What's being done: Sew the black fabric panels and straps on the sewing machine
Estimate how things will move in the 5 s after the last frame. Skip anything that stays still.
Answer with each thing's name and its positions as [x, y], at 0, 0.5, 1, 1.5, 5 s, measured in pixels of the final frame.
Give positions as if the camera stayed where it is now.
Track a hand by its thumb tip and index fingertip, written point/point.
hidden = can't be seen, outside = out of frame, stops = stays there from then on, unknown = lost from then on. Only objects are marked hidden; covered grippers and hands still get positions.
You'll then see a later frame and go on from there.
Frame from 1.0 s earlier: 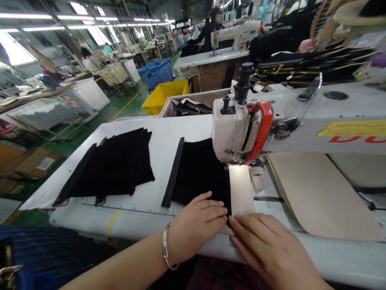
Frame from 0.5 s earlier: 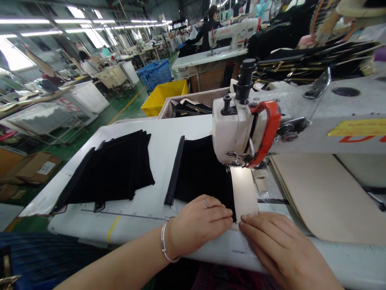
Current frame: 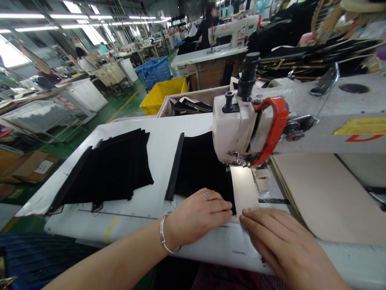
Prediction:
black zippered fabric panel: [199, 168] [199, 153] [199, 140] [199, 136] hidden
beige rounded panel: [244, 186] [242, 177] [240, 171] [235, 170] hidden
beige rounded panel: [326, 196] [326, 196] [326, 196] [326, 196] [239, 232]
left hand: [226, 220]/[233, 216] [224, 197]/[231, 194] [223, 177]/[227, 177] [221, 171]/[227, 173] [192, 183]/[199, 173]
right hand: [256, 237]/[241, 221] [253, 215]/[241, 199] [244, 200]/[237, 180] [239, 195]/[236, 173] [261, 239]/[250, 220]

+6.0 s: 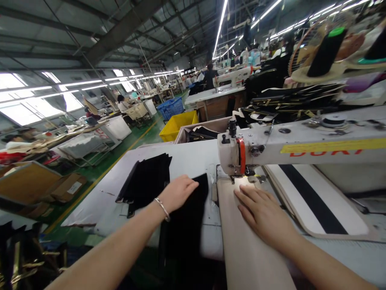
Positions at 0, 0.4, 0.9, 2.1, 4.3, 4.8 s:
black zippered fabric panel: [186, 222] [200, 236] [225, 236] [221, 224] [215, 194] [214, 180]
beige rounded panel: [249, 242] [252, 243] [268, 254] [264, 251] [252, 209] [250, 197]
left hand: [192, 181]/[193, 180] [205, 183]/[203, 185] [229, 190]/[230, 189] [232, 197]/[236, 191] [238, 248]/[245, 249] [235, 223]/[242, 224]

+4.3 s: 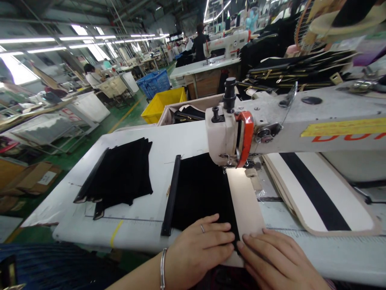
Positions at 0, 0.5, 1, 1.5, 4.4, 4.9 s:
black zippered fabric panel: [200, 193] [200, 176] [196, 161] [195, 148] hidden hidden
beige rounded panel: [244, 205] [242, 191] [239, 181] [237, 173] hidden hidden
beige rounded panel with black stripe: [314, 191] [314, 191] [314, 191] [314, 191] [254, 255] [240, 240]
left hand: [227, 256]/[235, 255] [224, 224]/[233, 223] [220, 197]/[228, 197] [218, 178]/[224, 179] [222, 220]/[232, 202] [225, 200]/[232, 188]

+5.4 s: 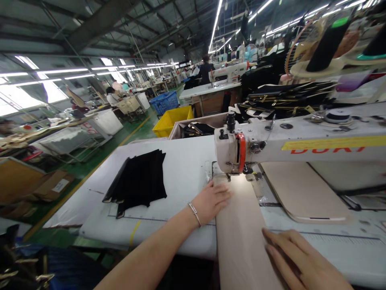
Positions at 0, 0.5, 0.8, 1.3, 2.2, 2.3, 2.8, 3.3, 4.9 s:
black zippered fabric panel: [138, 179] [133, 176] [158, 193] [187, 236] [214, 238] [215, 237] [214, 232] [215, 228] [209, 199]
beige rounded panel with black stripe: [242, 234] [240, 233] [241, 235] [244, 240] [261, 249] [261, 249] [259, 247] [253, 222] [249, 208]
left hand: [223, 200]/[230, 192] [151, 180]/[152, 175] [169, 183]/[172, 181] [199, 177]/[198, 181] [224, 182]/[224, 182] [224, 182]/[225, 182] [226, 190]/[231, 187] [232, 231]/[236, 206] [237, 241]/[244, 231]

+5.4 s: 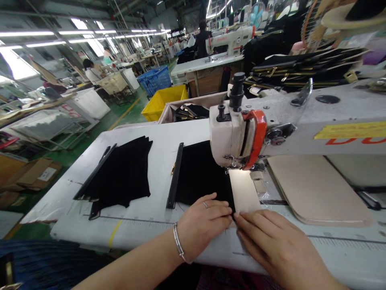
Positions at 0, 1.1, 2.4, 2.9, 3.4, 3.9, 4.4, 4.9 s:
black zippered fabric panel: [200, 176] [196, 145] hidden hidden hidden hidden hidden hidden
beige rounded panel with black stripe: [244, 192] [235, 172] hidden hidden hidden hidden hidden hidden
beige rounded panel: [315, 189] [315, 189] [315, 189] [319, 186] [293, 221] [258, 267] [244, 247] [238, 243]
left hand: [229, 225]/[234, 222] [221, 175]/[226, 175] [208, 155]/[213, 149] [203, 178]/[209, 168] [224, 221]/[229, 193] [243, 233]/[245, 206] [229, 208]/[235, 190] [151, 170]/[153, 163]
right hand: [245, 234]/[235, 220] [236, 191]/[230, 176] [263, 200]/[256, 181] [299, 203]/[296, 180] unknown

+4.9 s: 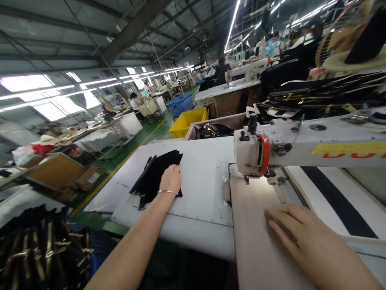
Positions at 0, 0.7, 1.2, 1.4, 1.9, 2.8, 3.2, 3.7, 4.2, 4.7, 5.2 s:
black zippered fabric panel: [158, 175] [207, 228] [227, 241] [233, 246] [232, 244] [234, 235] [231, 223] [230, 225] [227, 205] [225, 185] [222, 168]
beige rounded panel: [261, 238] [266, 245] [281, 258] [286, 263] [286, 256] [285, 256] [278, 226] [279, 229] [271, 212] [264, 195] [260, 184]
left hand: [185, 175]/[186, 170] [218, 183]/[217, 177] [236, 183]/[241, 186] [242, 189]/[244, 187] [242, 183]/[242, 185] [246, 209]/[252, 197] outside/[262, 281] [256, 252]/[265, 227] [254, 237]/[262, 223] [253, 232]/[260, 231] [246, 201]/[253, 201]
right hand: [276, 230]/[269, 219] [257, 204]/[251, 190] [258, 205]/[251, 192] [258, 204]/[253, 190] [255, 204]/[251, 187] [261, 222]/[257, 204] outside/[275, 273] unknown

